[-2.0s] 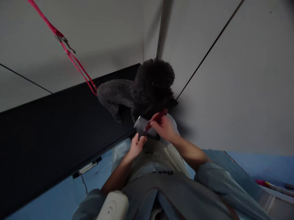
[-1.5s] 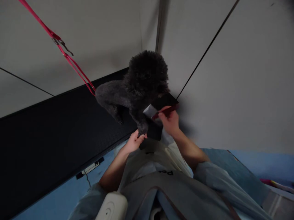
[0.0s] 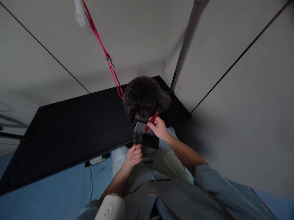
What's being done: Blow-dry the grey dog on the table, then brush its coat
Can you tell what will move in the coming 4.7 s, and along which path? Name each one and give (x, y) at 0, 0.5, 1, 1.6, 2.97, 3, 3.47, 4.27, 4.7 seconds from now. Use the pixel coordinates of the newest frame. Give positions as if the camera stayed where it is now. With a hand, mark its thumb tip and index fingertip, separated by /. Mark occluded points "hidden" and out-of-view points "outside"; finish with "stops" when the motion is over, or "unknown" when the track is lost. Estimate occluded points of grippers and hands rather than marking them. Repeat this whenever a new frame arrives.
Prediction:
red-handled slicker brush: (146, 128) (143, 139) (142, 136) (141, 129) (150, 133) (153, 127) (155, 135) (140, 125) (144, 123)
dark grey poodle: (144, 103) (145, 99) (145, 99) (144, 104) (145, 101) (145, 101) (144, 107) (139, 103) (136, 103)
left hand: (137, 144)/(136, 149) (135, 143)/(134, 153) (136, 144)/(133, 152) (140, 148)/(139, 155) (145, 142)/(142, 150) (145, 142)/(142, 150) (149, 139)/(148, 135) (125, 133)/(127, 129) (116, 135)/(119, 133)
right hand: (149, 123)/(151, 121) (148, 127)/(149, 125) (147, 126)/(148, 124) (143, 127)/(145, 126) (157, 125)/(158, 124) (160, 124)/(161, 123) (149, 136)/(152, 140) (146, 122)/(145, 123) (143, 124)/(145, 123)

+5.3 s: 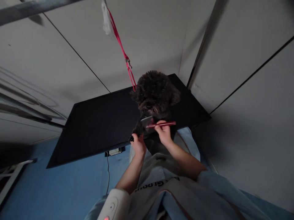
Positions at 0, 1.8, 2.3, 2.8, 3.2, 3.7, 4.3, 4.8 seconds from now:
red-handled slicker brush: (153, 125) (153, 122) (154, 120) (158, 123) (152, 146) (150, 91) (153, 90) (161, 92)
dark grey poodle: (153, 100) (156, 100) (157, 99) (162, 97) (169, 95) (154, 64) (157, 56) (158, 73)
right hand: (156, 124)/(158, 122) (154, 123)/(156, 122) (155, 122)/(155, 122) (161, 125)/(162, 126) (158, 149)/(151, 150) (147, 107)/(143, 104) (150, 97)/(144, 94) (155, 102)/(150, 99)

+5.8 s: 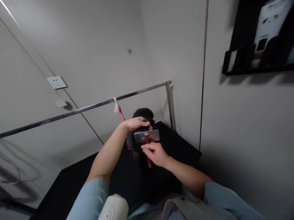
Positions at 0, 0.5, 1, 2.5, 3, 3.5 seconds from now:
red-handled slicker brush: (147, 139) (140, 139) (143, 135) (138, 143) (140, 150) (139, 150)
dark grey poodle: (142, 133) (136, 130) (135, 124) hidden hidden (136, 115)
left hand: (151, 123)/(151, 128) (148, 115)/(150, 119) (138, 101)/(139, 108) unknown
right hand: (144, 149)/(139, 148) (138, 148)/(134, 148) (141, 144)/(138, 143) (136, 153)/(133, 152) (138, 154)/(136, 154) (135, 152)/(133, 151)

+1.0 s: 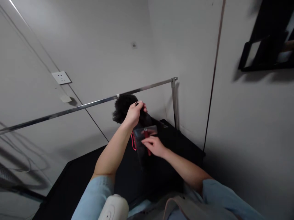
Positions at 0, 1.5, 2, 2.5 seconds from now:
red-handled slicker brush: (147, 134) (141, 141) (143, 148) (142, 149)
dark grey poodle: (139, 122) hidden hidden (141, 114)
right hand: (145, 142)/(141, 142) (138, 151)/(136, 150) (141, 152)/(139, 152) (138, 150)/(135, 149)

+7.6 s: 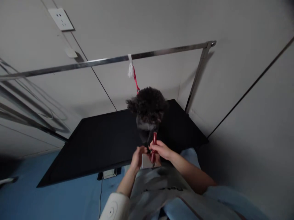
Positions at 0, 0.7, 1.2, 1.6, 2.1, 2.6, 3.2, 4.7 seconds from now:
red-handled slicker brush: (153, 156) (153, 143) (134, 160) (137, 152) (140, 161) (155, 151) (155, 171) (149, 170)
dark grey poodle: (148, 113) (136, 138) (130, 139) (131, 138) (132, 136) (137, 139) (143, 141) (138, 137)
left hand: (137, 141)/(142, 146) (138, 165)/(140, 167) (128, 176)/(132, 177) (128, 171)/(133, 173) (128, 164)/(133, 172) (139, 174)/(136, 182) (152, 180)/(148, 182) (148, 179)/(149, 183)
right hand: (151, 147)/(152, 148) (156, 137)/(157, 138) (137, 148)/(138, 147) (139, 147)/(140, 146) (146, 147)/(147, 147) (154, 148)/(155, 149) (160, 157)/(160, 157) (151, 154)/(152, 153)

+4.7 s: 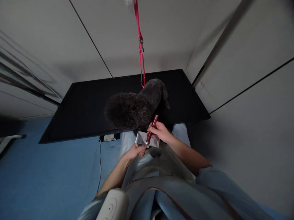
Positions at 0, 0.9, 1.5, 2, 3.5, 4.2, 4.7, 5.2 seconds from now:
red-handled slicker brush: (148, 137) (155, 130) (161, 121) (159, 121) (153, 124) (160, 118) (152, 127) (149, 129)
dark grey poodle: (138, 106) (141, 102) (145, 95) (144, 99) (148, 93) (145, 98) (146, 101) (146, 100)
left hand: (147, 146)/(147, 148) (154, 137)/(152, 140) (154, 136)/(152, 139) (146, 135)/(144, 140) (142, 131)/(140, 135) (141, 134)/(137, 138) stops
right hand: (152, 123)/(153, 123) (157, 121)/(159, 121) (165, 117)/(166, 116) (164, 116)/(165, 115) (162, 113)/(162, 113) (162, 117)/(163, 117) (159, 123)/(160, 122) (157, 122)/(158, 121)

